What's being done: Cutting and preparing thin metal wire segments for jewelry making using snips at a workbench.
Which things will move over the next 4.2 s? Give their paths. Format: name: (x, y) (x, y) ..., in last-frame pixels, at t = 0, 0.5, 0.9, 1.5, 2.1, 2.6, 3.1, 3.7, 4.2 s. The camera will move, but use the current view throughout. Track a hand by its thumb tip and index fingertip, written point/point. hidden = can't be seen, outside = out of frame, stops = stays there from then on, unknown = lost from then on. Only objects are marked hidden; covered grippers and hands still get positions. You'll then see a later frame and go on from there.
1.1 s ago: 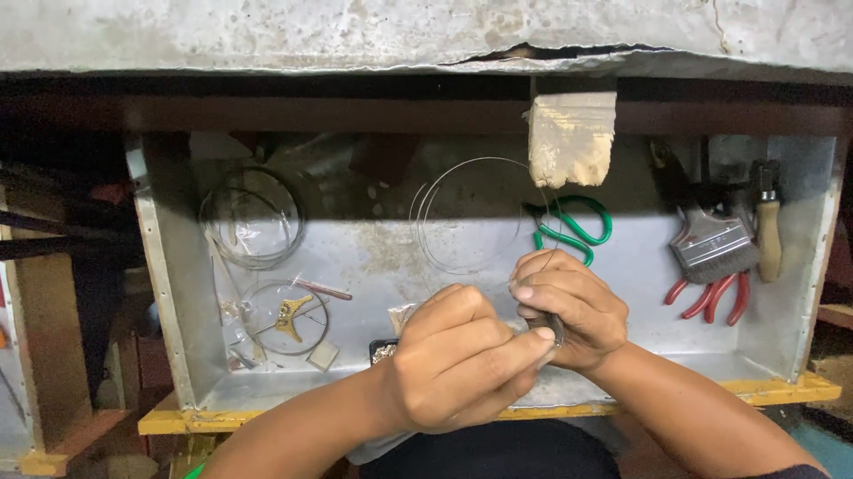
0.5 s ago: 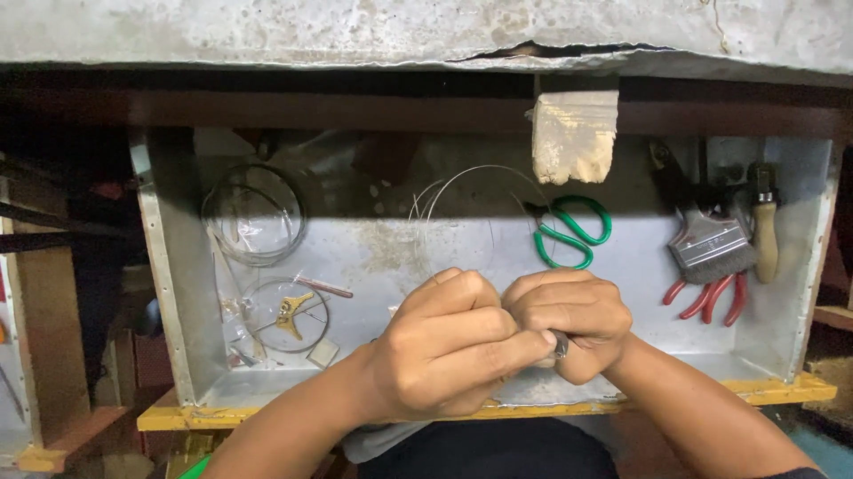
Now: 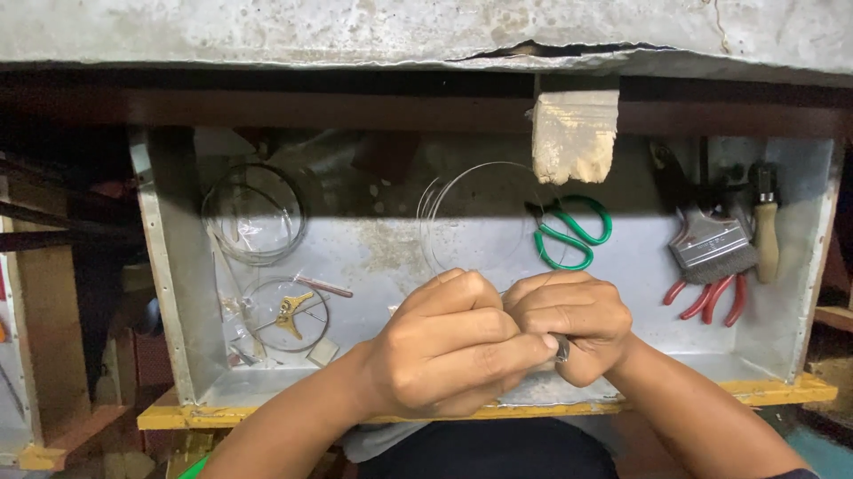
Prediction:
thin silver wire loop: (485, 229) (487, 225) (481, 224) (482, 225) (484, 221) (482, 224) (479, 229) (435, 202) (434, 203)
dark metal pliers: (560, 343) (554, 318) (547, 311) (542, 308) (540, 301) (549, 323) (547, 341) (631, 187) (652, 187)
left hand: (531, 355)/(550, 341) (540, 334)/(545, 330) (539, 329)/(534, 322) (532, 323)/(531, 322) (524, 316)/(528, 314) (525, 338)/(532, 333) (524, 343)/(537, 349) (488, 262)/(483, 258) (479, 244)/(483, 243)
right hand: (535, 323)/(530, 345) (521, 331)/(510, 295) (511, 306)/(505, 292) (515, 307)/(503, 285) (512, 297)/(507, 281) (532, 300)/(516, 316) (533, 314)/(511, 339) (615, 200)/(649, 229) (565, 257)/(569, 222)

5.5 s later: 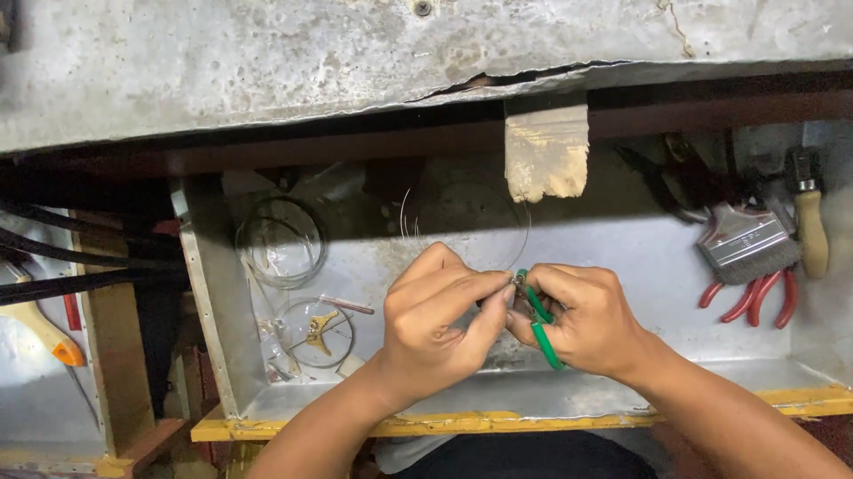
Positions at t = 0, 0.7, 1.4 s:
thin silver wire loop: (465, 230) (474, 239) (450, 242)
green-handled snips: (537, 313) (510, 332) (516, 306)
left hand: (508, 286)/(510, 278) (513, 288)/(515, 294) (508, 308)/(501, 303)
right hand: (506, 309)/(543, 312) (532, 304)/(556, 324) (540, 278)/(573, 288)

